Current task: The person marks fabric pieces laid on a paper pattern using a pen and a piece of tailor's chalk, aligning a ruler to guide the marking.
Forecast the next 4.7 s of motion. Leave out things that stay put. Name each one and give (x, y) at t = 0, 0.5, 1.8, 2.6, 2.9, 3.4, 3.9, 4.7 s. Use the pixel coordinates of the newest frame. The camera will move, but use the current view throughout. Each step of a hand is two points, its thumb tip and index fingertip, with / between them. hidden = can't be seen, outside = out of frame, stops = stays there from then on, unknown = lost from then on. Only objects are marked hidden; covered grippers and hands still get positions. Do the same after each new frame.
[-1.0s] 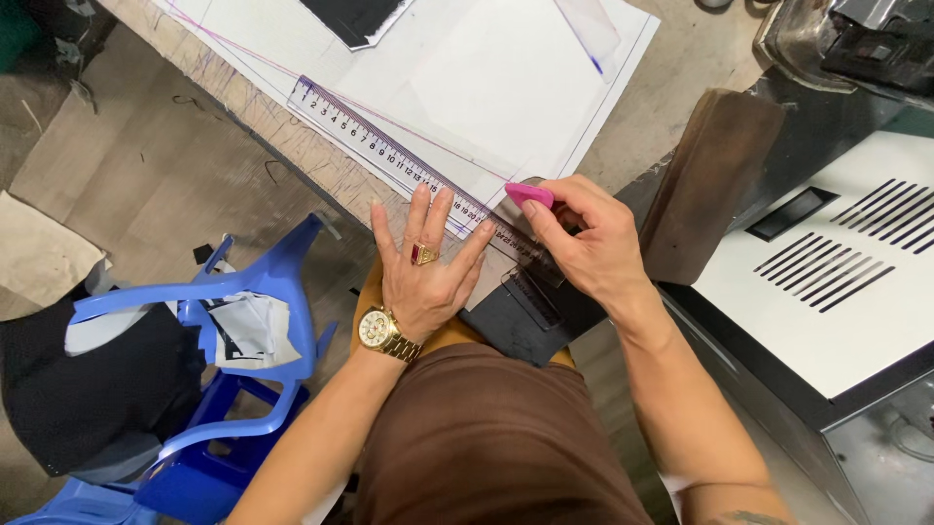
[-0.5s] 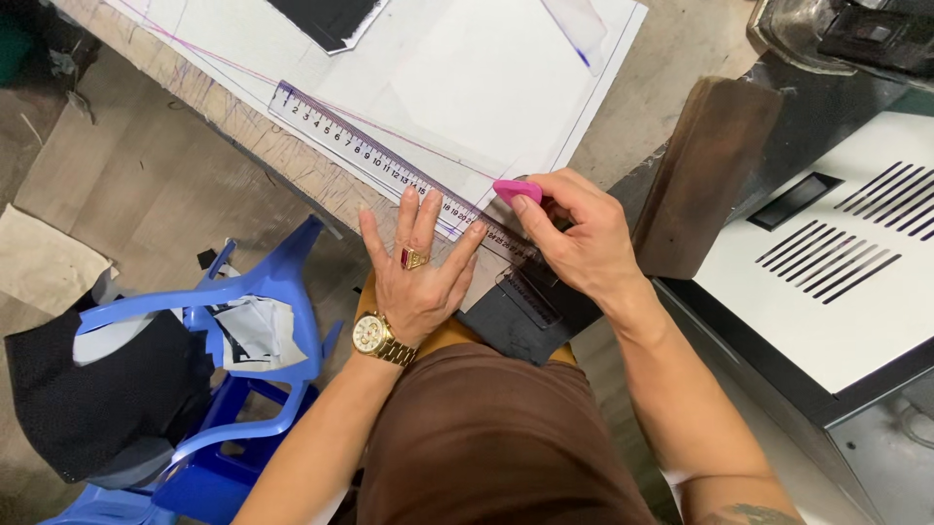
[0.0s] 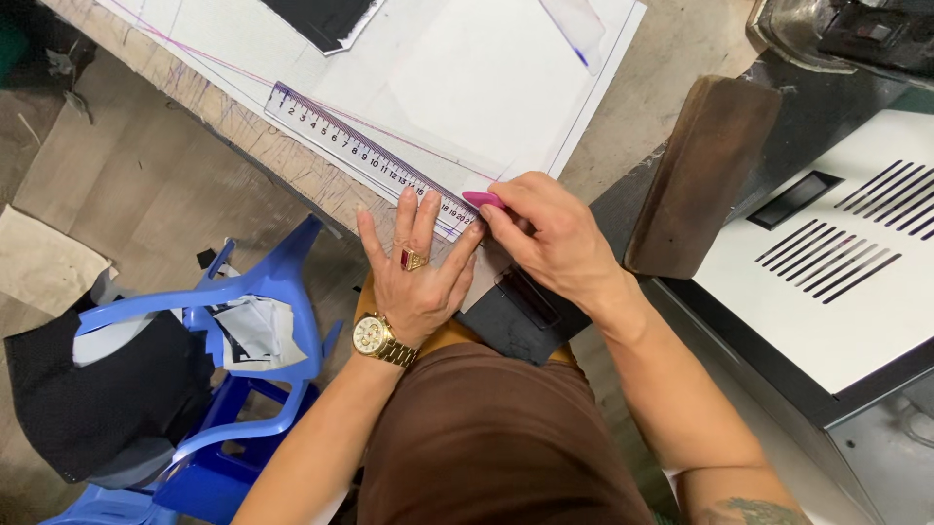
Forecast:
clear plastic ruler: (401, 178) (403, 180) (381, 212) stops
pink tailor's chalk: (483, 200) (471, 196) (518, 250) (487, 228) (485, 228) (453, 228) (456, 239) (482, 240)
left hand: (473, 251)/(485, 224) (470, 252)/(477, 229) (440, 270)/(450, 247) stops
right hand: (486, 206)/(481, 197) (475, 207)/(470, 196) (516, 252)/(517, 257) (486, 231)/(485, 230) (482, 230)/(481, 231) (453, 234)/(454, 228) (463, 247)/(467, 242) (479, 246)/(481, 247)

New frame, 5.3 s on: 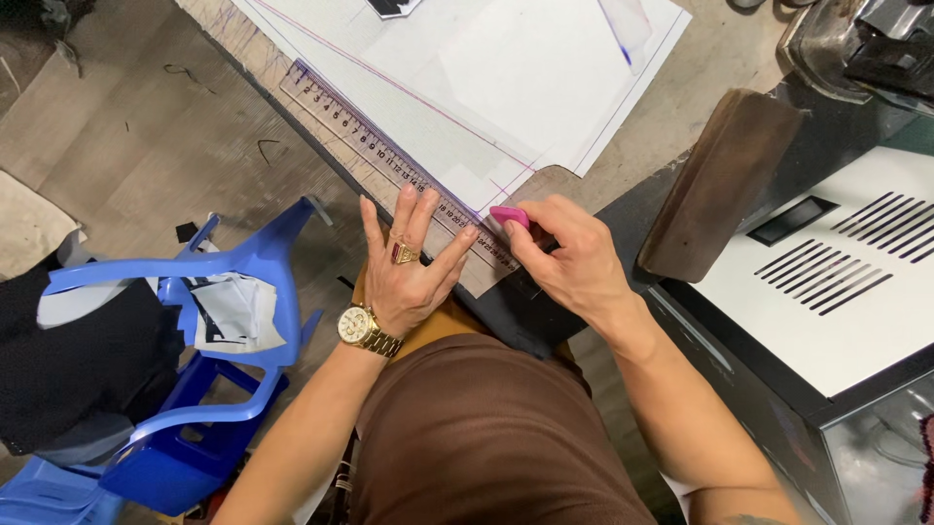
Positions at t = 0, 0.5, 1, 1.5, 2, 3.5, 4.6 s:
clear plastic ruler: (410, 175) (409, 175) (414, 177) (390, 182) (304, 147) outside outside
pink tailor's chalk: (509, 216) (480, 206) (527, 241) (536, 300) (459, 273) hidden hidden
left hand: (464, 252)/(479, 228) (465, 252)/(477, 228) (464, 248)/(478, 226) (433, 232)/(334, 183) (287, 206)/(286, 181) unknown
right hand: (506, 221)/(507, 223) (479, 212)/(482, 208) (523, 245)/(530, 247) (533, 305)/(532, 304) (454, 281)/(446, 268) unknown

